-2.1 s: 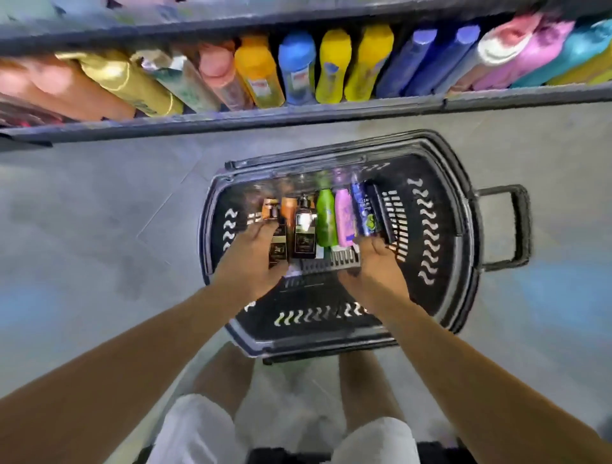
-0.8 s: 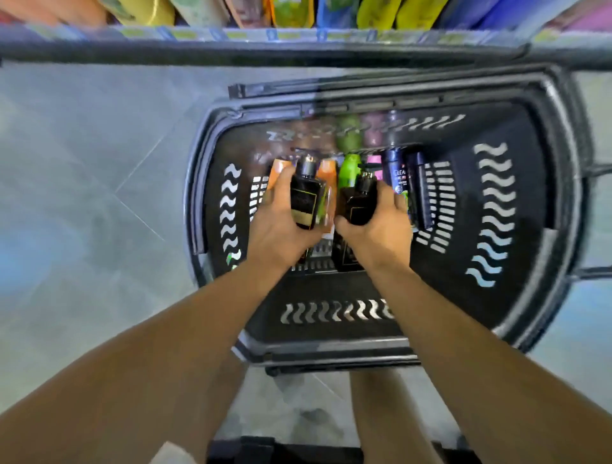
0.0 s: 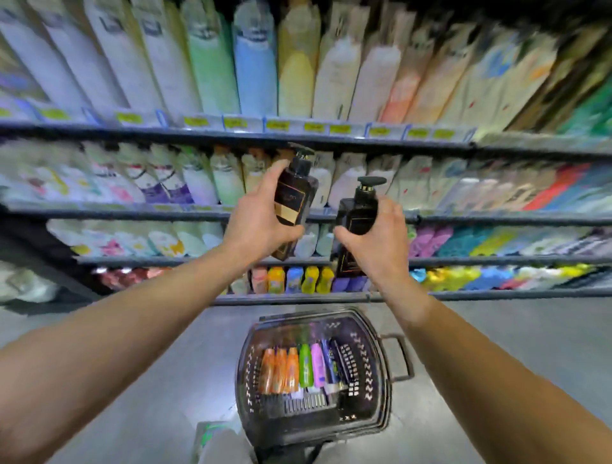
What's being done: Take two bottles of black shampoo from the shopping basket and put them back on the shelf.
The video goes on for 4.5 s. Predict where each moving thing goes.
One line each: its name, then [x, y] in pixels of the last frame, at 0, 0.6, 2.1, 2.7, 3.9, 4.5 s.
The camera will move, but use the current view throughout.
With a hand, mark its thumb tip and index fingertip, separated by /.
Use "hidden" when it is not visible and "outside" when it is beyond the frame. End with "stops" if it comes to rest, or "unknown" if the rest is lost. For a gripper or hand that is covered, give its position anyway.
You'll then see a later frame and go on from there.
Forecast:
black pump shampoo bottle: [292, 201] outside outside outside outside hidden
black pump shampoo bottle: [356, 228] outside outside outside outside outside
left hand: [303, 230]/[285, 163] outside unknown
right hand: [337, 226]/[374, 196] outside unknown

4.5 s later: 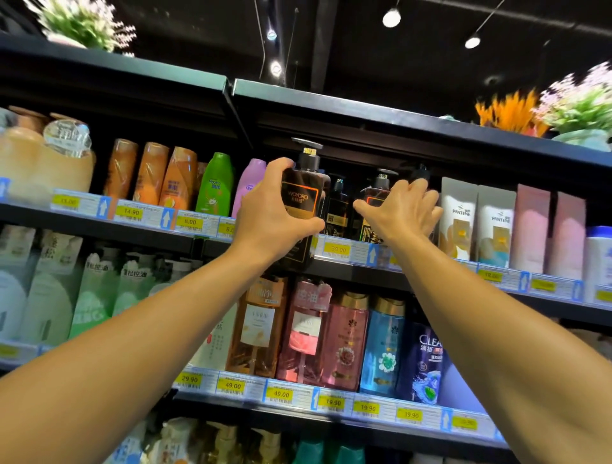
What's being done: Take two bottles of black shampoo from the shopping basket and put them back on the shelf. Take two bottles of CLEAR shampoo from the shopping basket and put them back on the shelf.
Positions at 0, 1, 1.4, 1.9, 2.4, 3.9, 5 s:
black pump shampoo bottle: [301, 203] [343, 201] [340, 205] [344, 208] stops
black pump shampoo bottle: [375, 206] [375, 209] [374, 212] [376, 213] [378, 219] stops
left hand: [320, 220]/[295, 162] [364, 219]/[338, 180] [348, 221]/[334, 181] [342, 224]/[338, 192] [271, 364]/[274, 303] unknown
right hand: [356, 198]/[396, 195] [373, 227]/[390, 183] [373, 227]/[389, 185] [366, 233]/[384, 190] [322, 380]/[346, 312] unknown

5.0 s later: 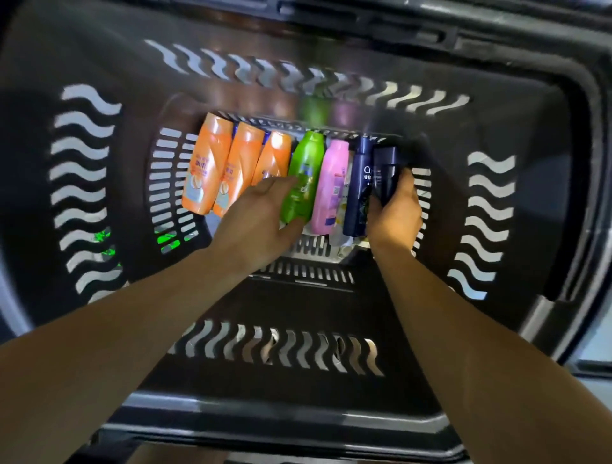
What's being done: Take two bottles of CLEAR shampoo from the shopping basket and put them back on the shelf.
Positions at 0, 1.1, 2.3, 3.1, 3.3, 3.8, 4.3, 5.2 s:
navy CLEAR shampoo bottle with blue graphic: [385, 180] [288, 205] hidden hidden hidden hidden hidden hidden
left hand: [297, 221]/[294, 178] [287, 200]/[285, 172] unknown
right hand: [378, 196]/[403, 167] [344, 192]/[385, 166] unknown

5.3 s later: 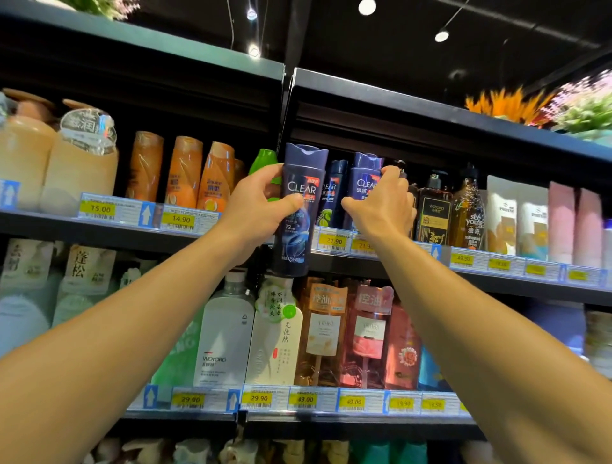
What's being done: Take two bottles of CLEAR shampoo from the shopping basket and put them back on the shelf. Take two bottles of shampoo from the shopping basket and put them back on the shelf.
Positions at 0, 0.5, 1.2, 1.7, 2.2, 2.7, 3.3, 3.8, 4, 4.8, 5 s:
navy CLEAR shampoo bottle with blue graphic: [298, 210] [323, 157] [339, 187] [336, 191] [340, 189] [340, 189] hidden hidden hidden hidden hidden
left hand: [299, 196]/[301, 169] [323, 149]/[317, 117] [339, 183]/[332, 168] [337, 188]/[325, 175] [321, 211]/[308, 176] [255, 352]/[251, 284] unknown
right hand: [346, 196]/[382, 175] [349, 197]/[385, 176] [362, 217]/[388, 188] [365, 222]/[390, 194] [357, 237]/[378, 198] [306, 355]/[328, 287] unknown

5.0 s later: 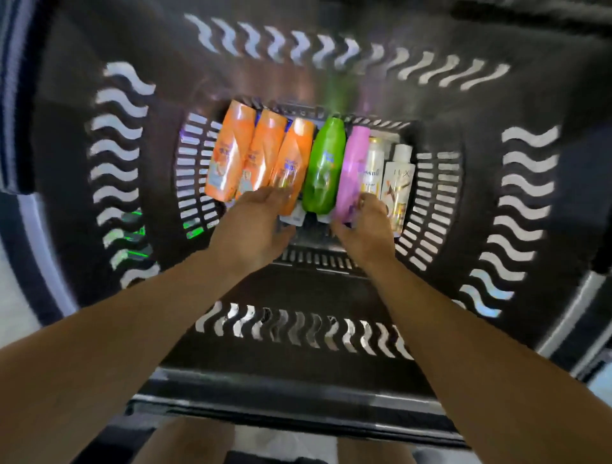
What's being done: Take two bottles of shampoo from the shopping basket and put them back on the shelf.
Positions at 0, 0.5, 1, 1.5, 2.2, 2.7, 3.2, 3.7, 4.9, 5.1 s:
pink shampoo bottle: [352, 174] [349, 175] [281, 176] [264, 196] [247, 177] [201, 156] hidden hidden hidden hidden
green shampoo bottle: [324, 166] [324, 166] [324, 166] [324, 166] [332, 171] [375, 173] hidden hidden hidden hidden
left hand: [289, 229]/[288, 190] [302, 210]/[301, 169] [284, 191]/[285, 157] [267, 200]/[258, 148] [255, 177]/[238, 127] [215, 191]/[207, 21] unknown
right hand: [333, 220]/[353, 205] [339, 215]/[346, 201] [284, 233]/[304, 179] [282, 237]/[273, 209] [315, 153]/[347, 139] [342, 178]/[399, 72] unknown

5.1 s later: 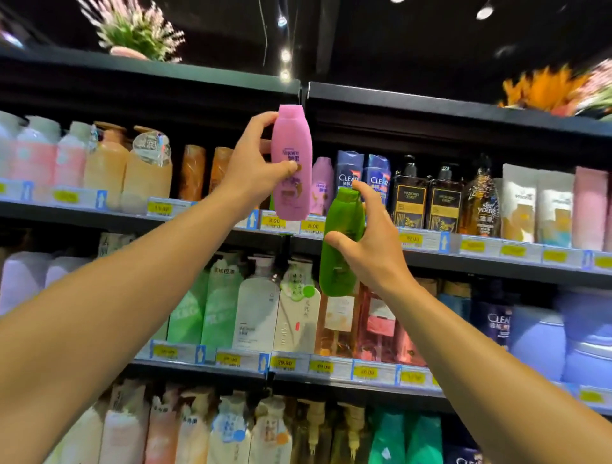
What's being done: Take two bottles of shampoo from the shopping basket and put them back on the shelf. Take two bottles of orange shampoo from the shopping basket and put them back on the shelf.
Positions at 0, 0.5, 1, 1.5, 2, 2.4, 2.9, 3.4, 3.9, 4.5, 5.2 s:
pink shampoo bottle: [292, 163] [318, 176] [318, 183] [317, 183] [317, 183] [317, 183] [317, 183] [317, 183] [317, 183] [317, 183] hidden
green shampoo bottle: [341, 242] [347, 240] [349, 236] [338, 204] [307, 179] [273, 145] [288, 171] [289, 180] [287, 180] [284, 178] hidden
left hand: [295, 168]/[283, 119] [322, 180]/[312, 144] [323, 188]/[310, 157] [308, 232]/[311, 181] [309, 223]/[284, 168] [288, 180]/[259, 137] [305, 204]/[278, 171] [302, 209]/[279, 180] [293, 209]/[275, 181] [259, 265]/[251, 220] outside
right hand: [327, 233]/[353, 181] [334, 231]/[358, 184] [336, 227]/[361, 179] [330, 189]/[362, 151] [303, 160]/[329, 131] [320, 227]/[333, 194] [322, 254]/[331, 218] [323, 252]/[331, 215] [322, 251]/[331, 215] [293, 294]/[306, 245] outside

